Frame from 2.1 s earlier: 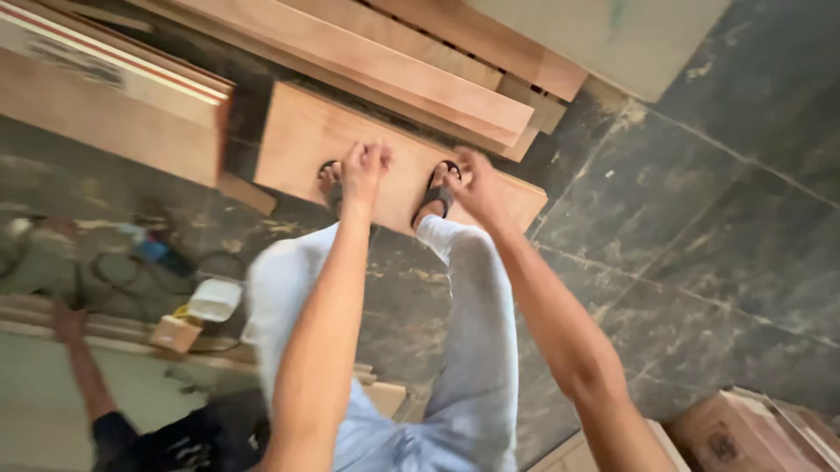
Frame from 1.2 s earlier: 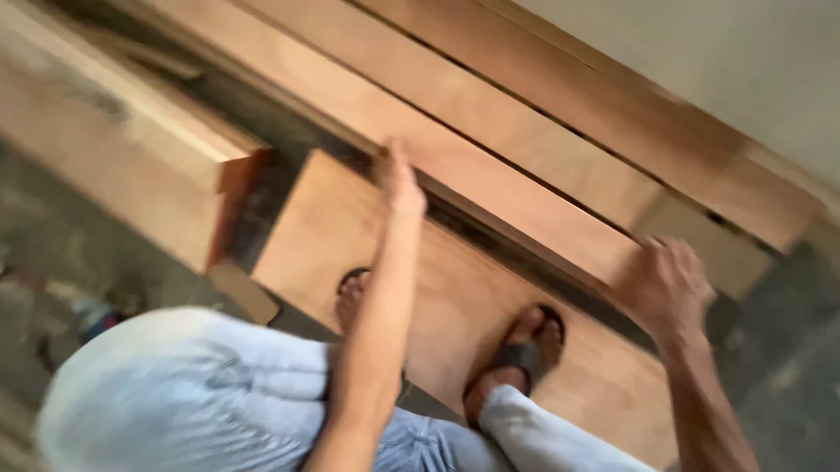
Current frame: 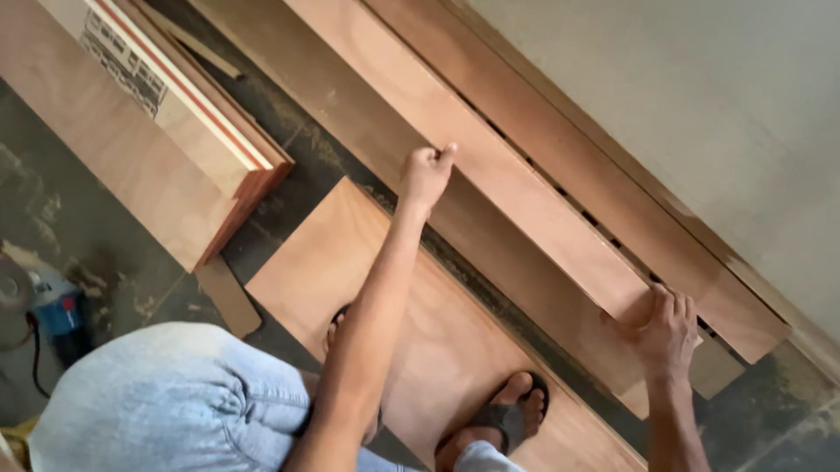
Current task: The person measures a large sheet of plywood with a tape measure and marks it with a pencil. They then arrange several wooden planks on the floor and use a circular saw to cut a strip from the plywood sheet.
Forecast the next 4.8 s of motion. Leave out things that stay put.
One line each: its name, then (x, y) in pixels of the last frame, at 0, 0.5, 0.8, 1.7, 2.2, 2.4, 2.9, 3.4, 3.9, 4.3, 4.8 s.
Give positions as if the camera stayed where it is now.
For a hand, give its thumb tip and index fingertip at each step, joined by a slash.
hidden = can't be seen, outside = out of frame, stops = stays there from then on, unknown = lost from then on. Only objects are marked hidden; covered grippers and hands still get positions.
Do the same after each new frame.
long pinkish plywood plank: (420, 98) (437, 115) (510, 149) (510, 149) (510, 149) (510, 149) (510, 149) (492, 154) (387, 136) (392, 157) (309, 117)
long tan plywood plank: (361, 125) (361, 125) (394, 149) (392, 150) (386, 152) (383, 111) (624, 104) outside stops
left hand: (456, 143)/(441, 170) (449, 155)/(440, 148) (412, 179)/(377, 174) (418, 182)/(397, 176) (388, 167)/(397, 170) (425, 165)/(428, 161) (566, 136)/(567, 126) (445, 166)/(429, 159) (438, 171)/(445, 173) (420, 194)/(408, 178) (530, 174)/(534, 167)
right hand: (604, 308)/(655, 277) (590, 306)/(646, 274) (522, 299)/(553, 273) (629, 348)/(637, 355) (688, 363)/(661, 385) (719, 370)/(687, 390) (833, 317)/(825, 340) (544, 244)/(571, 197) (528, 276)/(549, 234) (516, 300)/(530, 260) (613, 234)/(690, 213)

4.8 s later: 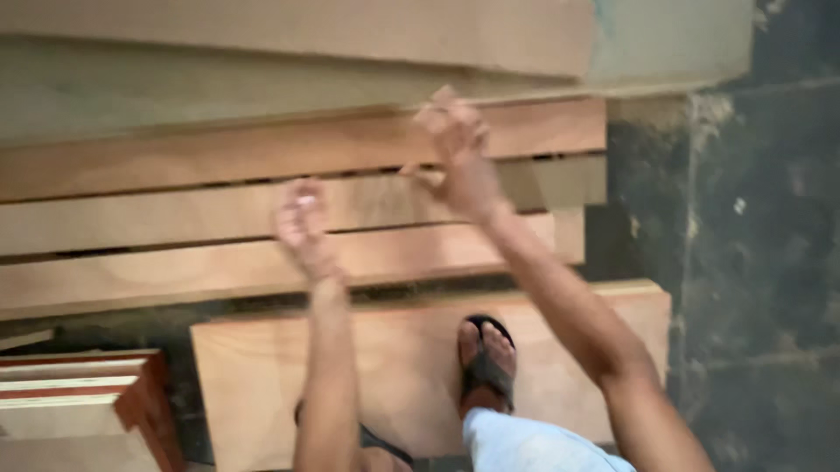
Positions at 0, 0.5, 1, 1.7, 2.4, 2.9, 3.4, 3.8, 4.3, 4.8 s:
long tan plywood plank: (276, 24) (276, 24) (276, 24) (276, 24) (294, 17) outside outside outside (729, 52) (784, 2)
left hand: (299, 201)/(302, 190) (270, 232)/(308, 257) unknown
right hand: (408, 176)/(425, 115) (490, 133)/(514, 86) unknown

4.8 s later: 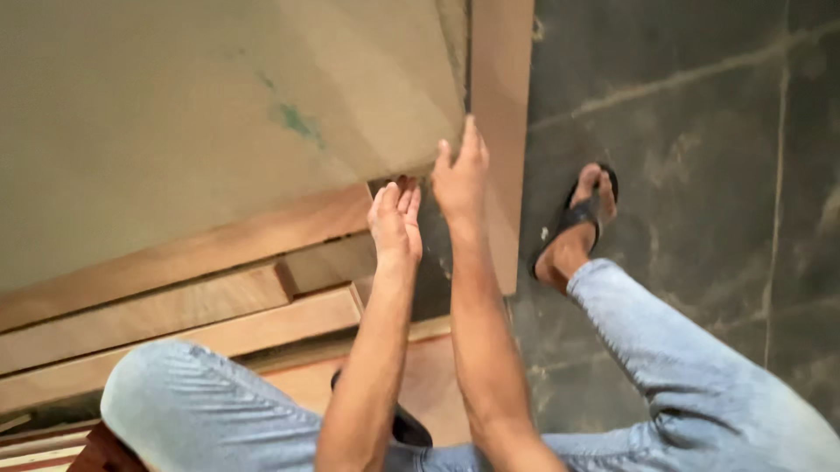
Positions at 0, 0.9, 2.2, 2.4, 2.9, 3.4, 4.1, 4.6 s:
long tan plywood plank: (501, 59) (501, 59) outside outside (317, 238) (267, 266) (291, 252) (276, 238)
large grey-beige plywood sheet: (197, 105) (224, 118) (301, 112) (295, 107) (295, 99) (294, 76) (161, 122) (83, 80)
left hand: (393, 183)/(395, 175) (376, 178)/(387, 172) (533, 229)/(470, 227) (533, 235)/(471, 233) (360, 297)/(288, 280) (310, 330)/(247, 314) (333, 246)/(261, 235) (327, 240)/(249, 228)
right hand: (444, 142)/(470, 115) (445, 131)/(471, 131) (481, 81)/(463, 124) (481, 79)/(462, 120) (481, 91)/(466, 122) (463, 84)/(463, 107) (456, 79)/(472, 102) (457, 67)/(482, 84)

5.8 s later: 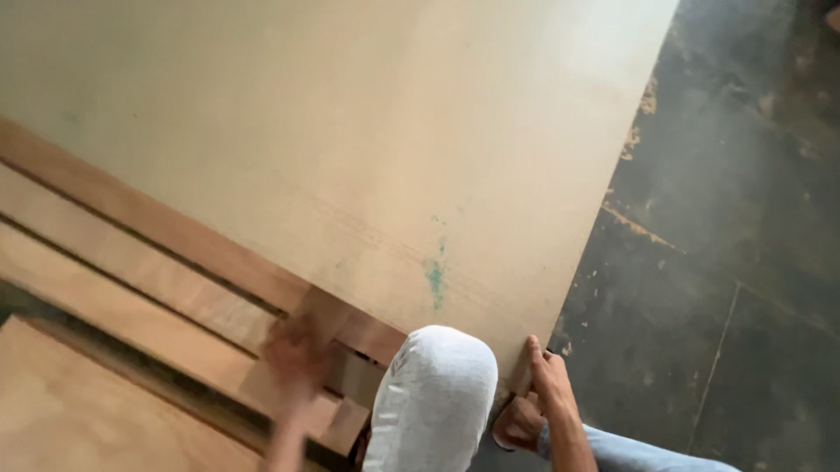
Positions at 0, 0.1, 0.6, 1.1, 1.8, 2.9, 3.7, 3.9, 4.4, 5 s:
long tan plywood plank: (322, 315) (306, 308) (296, 282) (279, 269) (249, 262) outside stops
large grey-beige plywood sheet: (328, 105) (337, 118) (344, 120) (365, 136) (398, 158) outside stops
left hand: (338, 339)/(306, 305) (314, 353)/(281, 324) (317, 293)/(277, 264) (304, 277)/(266, 254) (282, 272)/(239, 252) (318, 259)/(286, 236) (279, 351)/(243, 328) (279, 343)/(245, 324) (280, 212)/(242, 179) (86, 43)/outside
right hand: (535, 333)/(527, 352) (532, 333)/(526, 352) (536, 331)/(529, 350) (540, 332)/(531, 348) (527, 331)/(519, 348) (531, 298)/(555, 293) (391, 117)/(414, 82) (376, 98)/(399, 62) (347, 172)/(369, 137) (263, 134)/(270, 83)

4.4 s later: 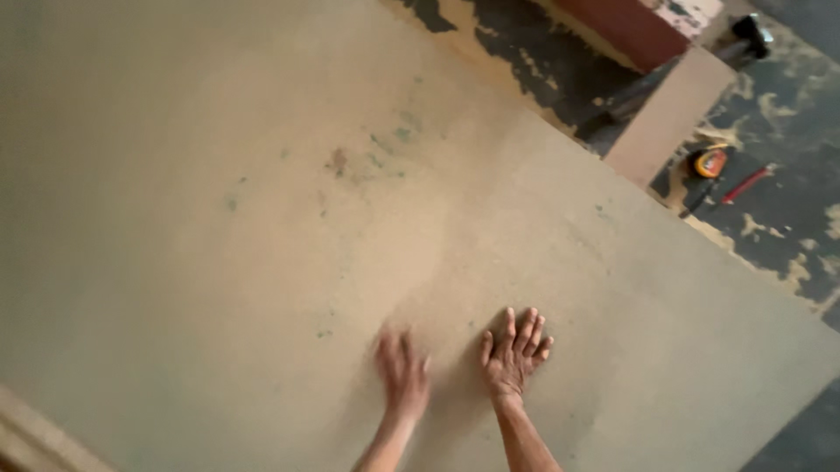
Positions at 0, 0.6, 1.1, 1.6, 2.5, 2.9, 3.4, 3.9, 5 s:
left hand: (429, 357)/(408, 329) (346, 244)/(316, 218) (344, 243)/(311, 224) (342, 237)/(308, 216) (449, 160)/(441, 154) (346, 151)/(325, 128) (302, 279)/(302, 279) (319, 169)/(312, 166) outside
right hand: (488, 334)/(512, 311) (434, 303)/(449, 271) (434, 168)/(446, 132) (438, 141)/(454, 106) (447, 162)/(404, 168) (350, 112)/(326, 139) (299, 196)/(290, 216) (322, 173)/(313, 173) outside

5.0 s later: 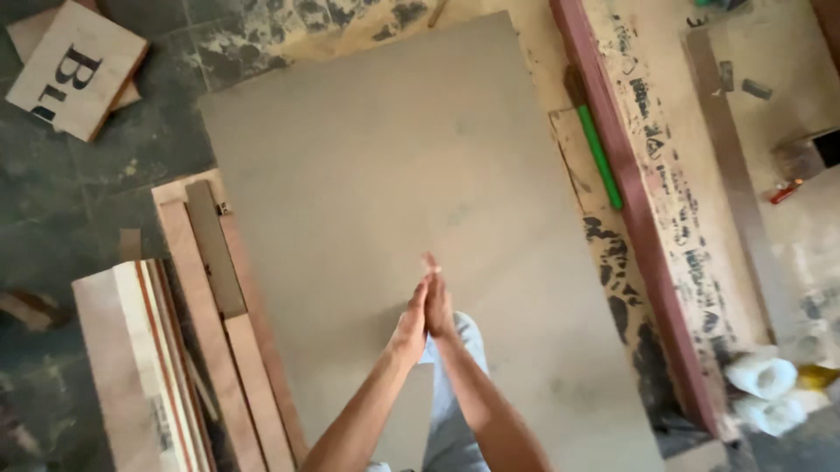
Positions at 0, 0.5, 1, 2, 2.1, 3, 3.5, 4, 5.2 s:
green corded circular saw with wooden base: hidden outside outside outside outside outside outside (684, 15) outside
left hand: (420, 292)/(431, 283) (502, 131)/(502, 114) outside outside outside outside outside outside (577, 335)/(573, 340)
right hand: (437, 282)/(426, 265) (522, 123)/(473, 128) outside outside outside outside outside (711, 53)/(696, 48) outside

